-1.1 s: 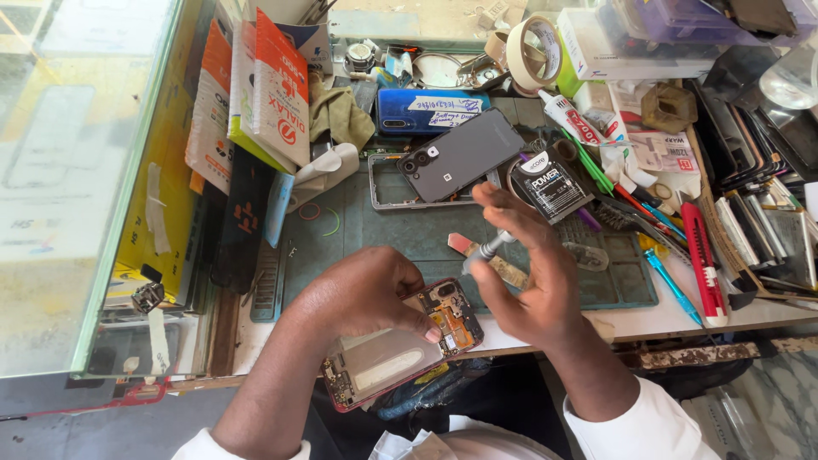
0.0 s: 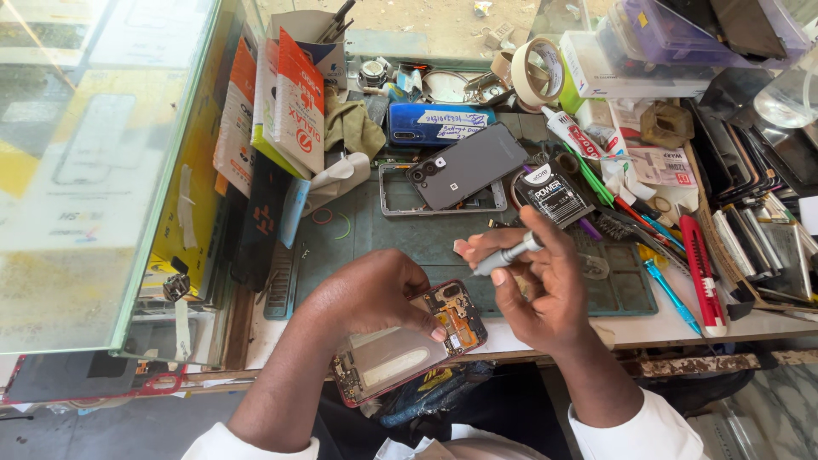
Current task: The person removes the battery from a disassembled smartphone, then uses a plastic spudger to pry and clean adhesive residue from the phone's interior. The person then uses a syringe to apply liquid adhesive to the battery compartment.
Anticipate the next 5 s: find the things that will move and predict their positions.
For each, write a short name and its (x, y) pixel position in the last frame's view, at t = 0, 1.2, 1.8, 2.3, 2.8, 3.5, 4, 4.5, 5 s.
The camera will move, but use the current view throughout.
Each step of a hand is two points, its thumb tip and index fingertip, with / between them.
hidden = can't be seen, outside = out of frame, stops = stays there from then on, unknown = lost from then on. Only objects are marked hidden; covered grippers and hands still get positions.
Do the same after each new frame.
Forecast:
disassembled red smartphone: (408, 344) (407, 345) (408, 344) (408, 343) (408, 344) (408, 339) (410, 339) (422, 333) (424, 329)
gray precision screwdriver: (505, 257) (490, 266) (493, 268) (490, 261) (495, 263) (518, 266) (511, 311) (504, 273) (502, 268)
left hand: (434, 342)/(416, 310) (434, 342)/(414, 314) (435, 341)/(415, 311) (434, 340)/(409, 311) (432, 340)/(417, 308) (433, 345)/(428, 305) (440, 330)/(413, 302) (447, 320)/(423, 284) (451, 319)/(423, 288)
right hand: (496, 269)/(527, 206) (479, 281)/(489, 227) (470, 282)/(487, 230) (481, 279)/(498, 216) (490, 276)/(509, 221) (517, 284)/(550, 237) (472, 317)/(482, 296) (464, 283)/(476, 281) (465, 278)/(471, 283)

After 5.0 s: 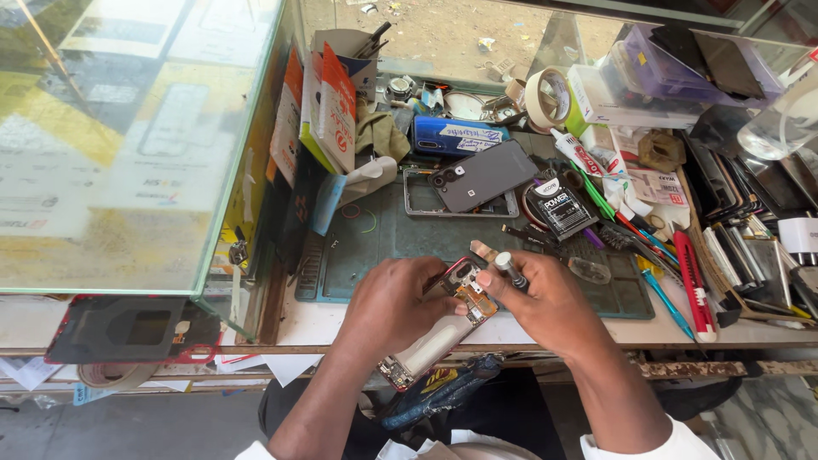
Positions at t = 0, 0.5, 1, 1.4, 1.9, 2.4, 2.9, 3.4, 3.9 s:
right hand: (478, 278)/(482, 284) (479, 279)/(492, 284) (476, 284)/(489, 280) (474, 274)/(483, 275) (476, 280)/(483, 274) (476, 276)/(482, 266) (475, 271)/(481, 274) (476, 275)/(478, 262) (470, 272)/(478, 260)

